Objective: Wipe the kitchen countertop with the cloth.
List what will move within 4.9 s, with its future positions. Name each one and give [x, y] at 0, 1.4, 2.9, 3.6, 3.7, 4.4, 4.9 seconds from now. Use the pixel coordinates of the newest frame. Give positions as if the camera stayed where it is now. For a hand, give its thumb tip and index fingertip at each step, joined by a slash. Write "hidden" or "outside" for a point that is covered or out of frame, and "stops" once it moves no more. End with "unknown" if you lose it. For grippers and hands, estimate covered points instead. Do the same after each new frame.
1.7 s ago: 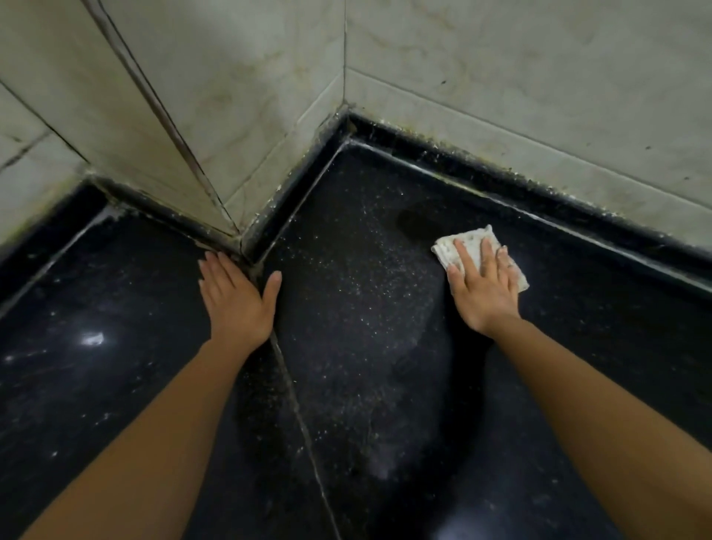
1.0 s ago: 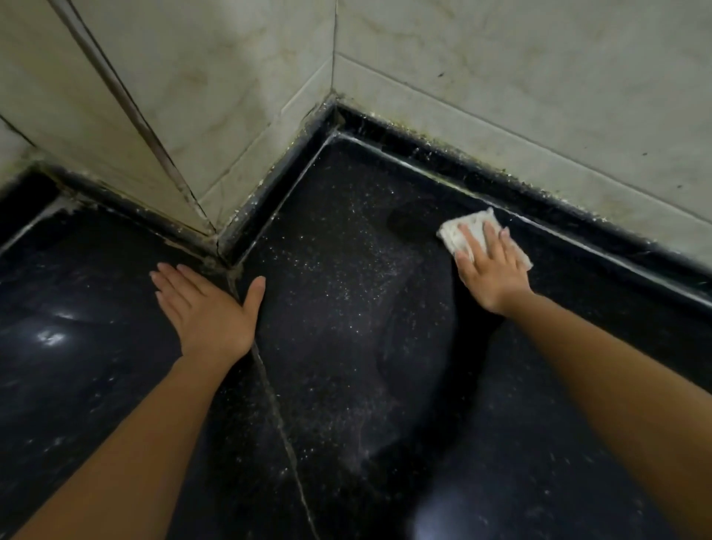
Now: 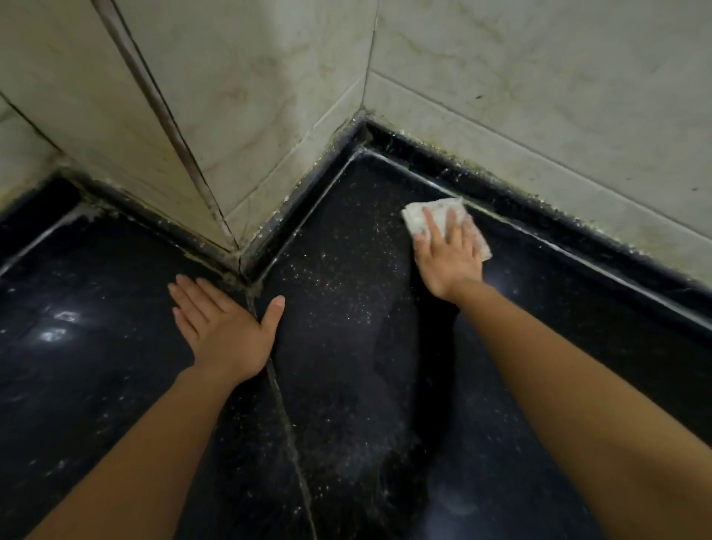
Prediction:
white folded cloth: [445, 232] [419, 204] [357, 224] [304, 304] [327, 251] [354, 410] [416, 382]
left hand: [282, 294]/[197, 278] [280, 290]/[196, 274] [277, 290]/[198, 272] [256, 277]/[200, 272] [257, 279]/[200, 272] [244, 328]/[205, 300] outside
right hand: [416, 234]/[426, 208] [396, 215]/[399, 189] [346, 242]/[327, 219] [301, 329]/[267, 311] [319, 272]/[298, 247] [335, 450]/[310, 409] [394, 413]/[383, 365]

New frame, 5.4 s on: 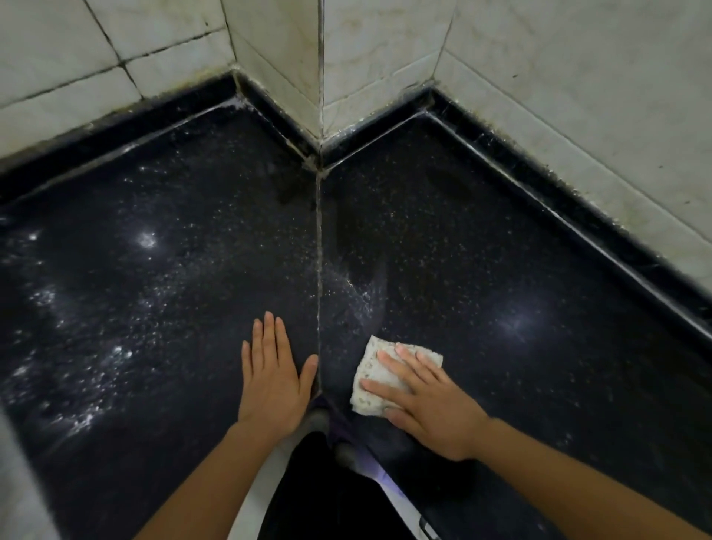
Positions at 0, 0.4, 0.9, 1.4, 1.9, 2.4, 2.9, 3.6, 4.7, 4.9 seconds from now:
white folded cloth: [394, 377] [368, 238] [363, 361] [345, 212] [345, 279] [380, 411] [461, 453] [336, 208] [285, 189] [259, 217]
left hand: [313, 355]/[273, 317] [309, 351]/[273, 315] [311, 351]/[275, 313] [312, 344]/[277, 318] [313, 348]/[273, 313] [297, 357]/[274, 315] [299, 355]/[273, 310] [251, 274]/[226, 246] [132, 221]/[90, 209] [131, 221]/[90, 209]
right hand: [386, 406]/[365, 377] [349, 251]/[346, 226] [357, 394]/[335, 361] [332, 224]/[322, 205] [332, 301]/[322, 271] [367, 444]/[354, 406] [431, 442]/[457, 409] [317, 217]/[319, 192] [258, 197]/[270, 172] [248, 236]/[242, 213]

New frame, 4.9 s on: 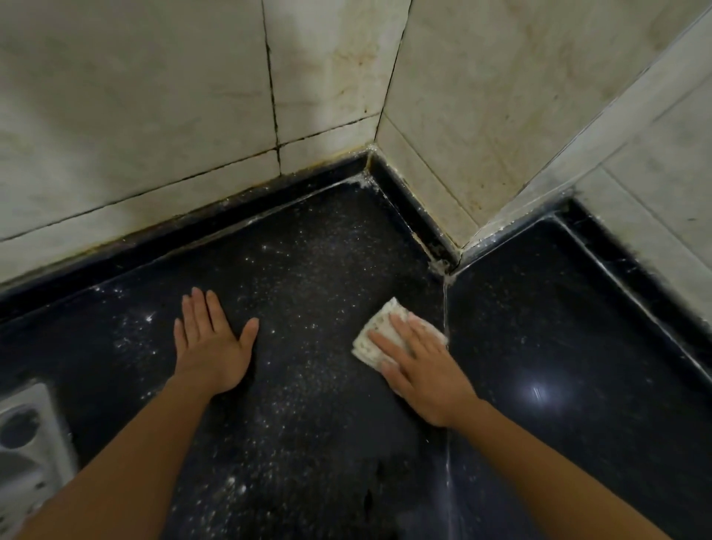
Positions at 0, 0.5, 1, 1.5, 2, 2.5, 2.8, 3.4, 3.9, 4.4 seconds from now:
white folded cloth: [396, 337] [394, 267] [362, 277] [374, 228] [378, 263] [317, 277] [366, 212] [348, 216] [275, 258] [401, 293]
right hand: [384, 361]/[374, 326] [371, 270]/[390, 243] [349, 297]/[340, 265] [356, 239]/[358, 212] [371, 279]/[359, 254] [312, 303]/[295, 273] [350, 221]/[355, 196] [338, 231]/[332, 209] [271, 276]/[250, 251] [383, 306]/[382, 274]

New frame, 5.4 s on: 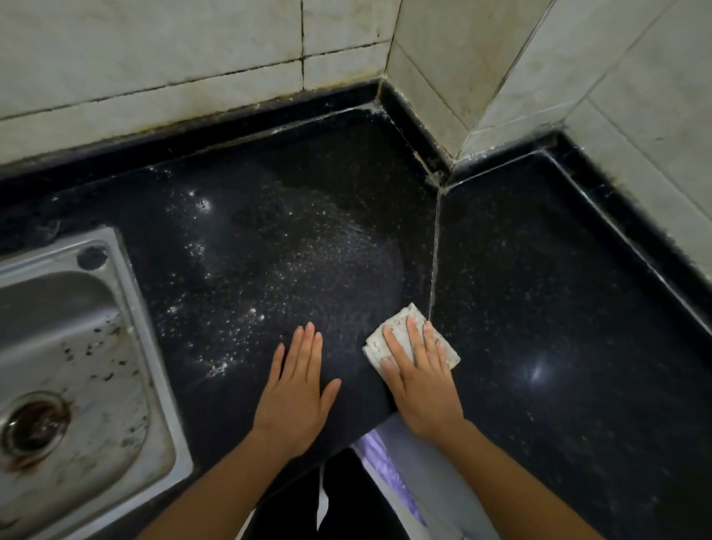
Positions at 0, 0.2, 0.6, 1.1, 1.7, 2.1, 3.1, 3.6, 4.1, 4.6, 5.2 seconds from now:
white folded cloth: [409, 344] [412, 286] [401, 238] [392, 312] [380, 260] [380, 355] [353, 302] [372, 205] [337, 279] [339, 200] [330, 184]
left hand: [334, 372]/[310, 338] [335, 373]/[310, 336] [334, 377]/[310, 337] [334, 375]/[310, 337] [336, 376]/[309, 339] [335, 375]/[309, 346] [154, 272]/[116, 256] stops
right hand: [388, 359]/[388, 323] [393, 292]/[396, 263] [380, 248]/[379, 223] [386, 336]/[363, 310] [362, 280]/[354, 250] [376, 384]/[354, 355] [338, 326]/[327, 297] [347, 207]/[357, 185] [330, 302]/[316, 275] [323, 214]/[323, 192] [317, 200]/[312, 181]

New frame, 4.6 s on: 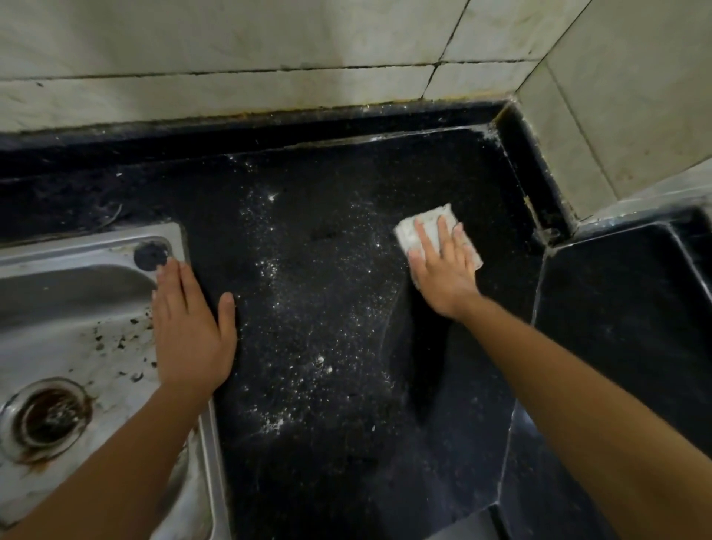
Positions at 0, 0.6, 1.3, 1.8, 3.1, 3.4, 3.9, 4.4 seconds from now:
white folded cloth: [436, 241] [431, 221] [397, 235] [349, 236] [390, 171] [265, 196] [280, 177] [307, 178]
left hand: [225, 291]/[181, 262] [226, 292]/[181, 263] [225, 292]/[182, 262] [225, 290]/[182, 261] [219, 289]/[180, 260] [216, 290]/[180, 261] [213, 289]/[179, 261] [209, 288]/[178, 259]
right hand: [416, 254]/[417, 225] [413, 238]/[407, 209] [383, 259]/[371, 228] [329, 263]/[322, 223] [360, 167]/[379, 144] [242, 218]/[237, 183] [248, 185]/[259, 152] [287, 195]/[282, 167]

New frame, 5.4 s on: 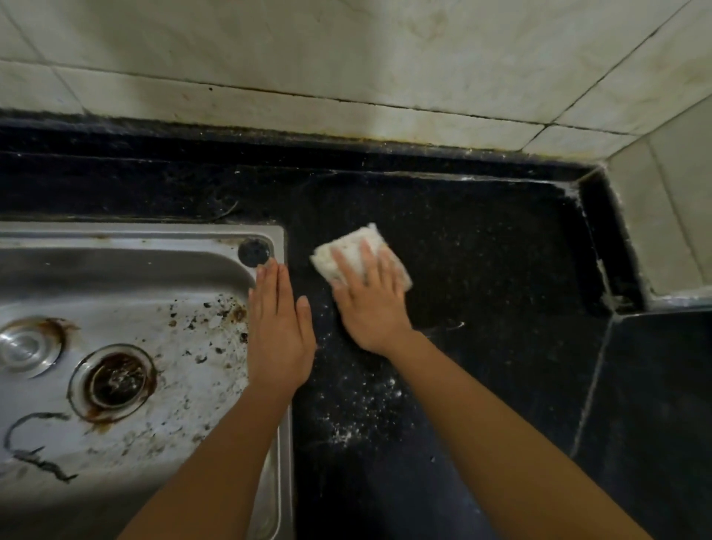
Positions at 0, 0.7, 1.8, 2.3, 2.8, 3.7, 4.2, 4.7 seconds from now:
white folded cloth: [360, 263] [503, 380] [472, 341] [462, 498] [437, 333] [399, 305] [410, 432] [342, 331]
left hand: [301, 296]/[278, 263] [307, 364]/[278, 324] [317, 447]/[284, 402] [317, 449]/[285, 405] [315, 449]/[285, 403] [311, 450]/[284, 402] [304, 451]/[281, 402] [303, 450]/[281, 401]
right hand: [336, 281]/[337, 241] [476, 384]/[485, 347] [446, 356]/[450, 318] [456, 536]/[427, 494] [413, 353]/[411, 314] [373, 326]/[370, 289] [410, 462]/[377, 432] [326, 361]/[308, 322]

